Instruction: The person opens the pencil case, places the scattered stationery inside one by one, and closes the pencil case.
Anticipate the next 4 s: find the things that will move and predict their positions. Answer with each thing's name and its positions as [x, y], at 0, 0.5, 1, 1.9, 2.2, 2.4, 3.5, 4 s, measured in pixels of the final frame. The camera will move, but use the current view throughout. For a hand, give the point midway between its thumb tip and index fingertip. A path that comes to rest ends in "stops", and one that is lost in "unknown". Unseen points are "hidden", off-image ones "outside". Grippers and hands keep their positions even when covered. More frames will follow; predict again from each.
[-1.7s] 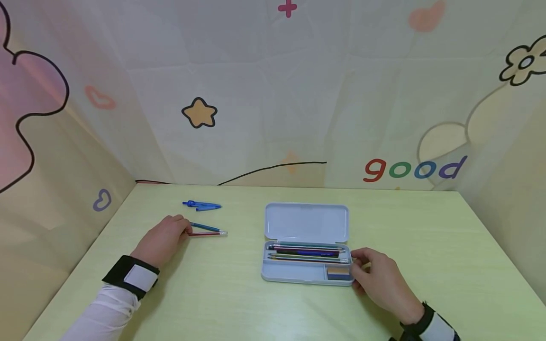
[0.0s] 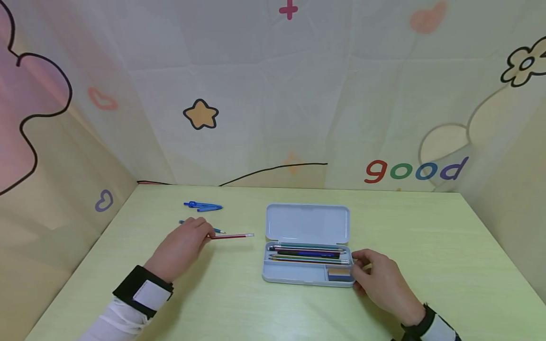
red pencil with white eraser: [221, 237] [229, 238] [239, 237] [260, 240] [267, 241] [271, 241] [291, 241] [298, 242]
left hand: [219, 235] [226, 235] [236, 235] [254, 237] [261, 238] [264, 239] [280, 239] [288, 238]

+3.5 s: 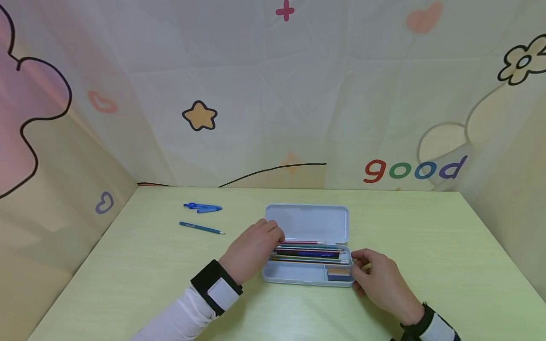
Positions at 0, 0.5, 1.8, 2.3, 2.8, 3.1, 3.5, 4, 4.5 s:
red pencil with white eraser: [290, 242] [297, 243] [306, 244] [308, 245] stops
left hand: [280, 239] [287, 238] [298, 239] [301, 238] stops

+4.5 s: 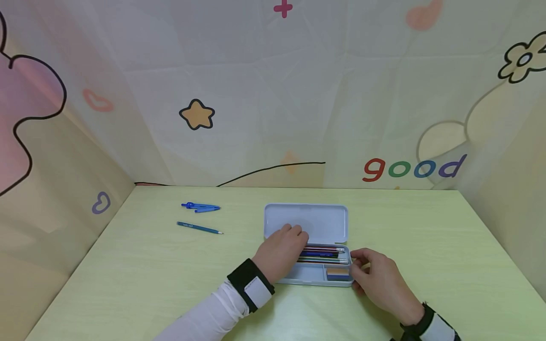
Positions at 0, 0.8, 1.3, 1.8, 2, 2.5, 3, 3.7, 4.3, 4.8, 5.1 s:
left hand: [303, 240] [292, 236] [278, 229] [252, 220] [242, 219] [223, 217] [209, 218] [205, 224] stops

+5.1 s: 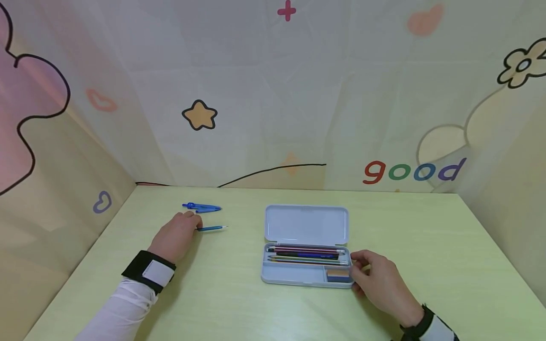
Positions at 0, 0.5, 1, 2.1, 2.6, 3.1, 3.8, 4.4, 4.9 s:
short teal pencil: [204, 228] [205, 229] [211, 230] [225, 231] [232, 231] [242, 234] [257, 238] [272, 242] [283, 245]
left hand: [206, 226] [208, 227] [212, 228] [225, 229] [231, 230] [240, 232] [254, 236] [266, 240] [273, 241]

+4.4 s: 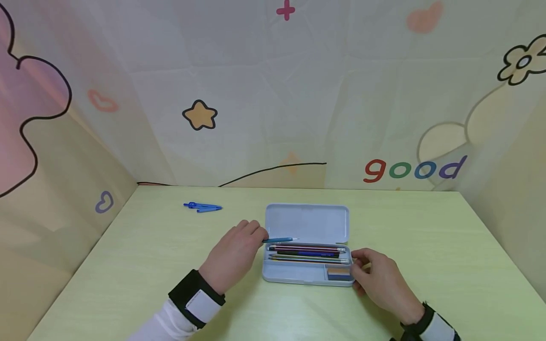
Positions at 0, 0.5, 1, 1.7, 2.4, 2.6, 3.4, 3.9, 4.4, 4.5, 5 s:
short teal pencil: [272, 241] [283, 243] [292, 244] [303, 245] [311, 245] [314, 245] [319, 248] [321, 251] stops
left hand: [267, 239] [274, 240] [283, 241] [294, 242] [303, 241] [305, 241] [310, 242] stops

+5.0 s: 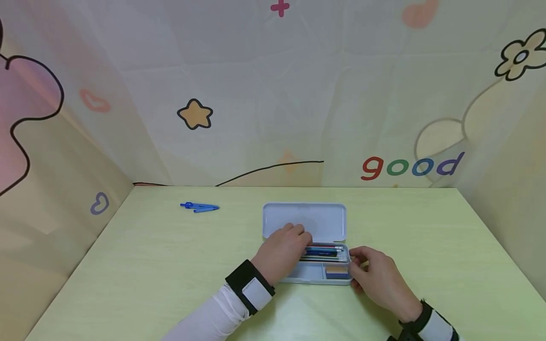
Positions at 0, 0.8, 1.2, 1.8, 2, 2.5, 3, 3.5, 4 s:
left hand: [308, 243] [303, 242] [293, 239] [272, 230] [266, 226] [246, 217] [231, 208] [221, 203] [217, 200]

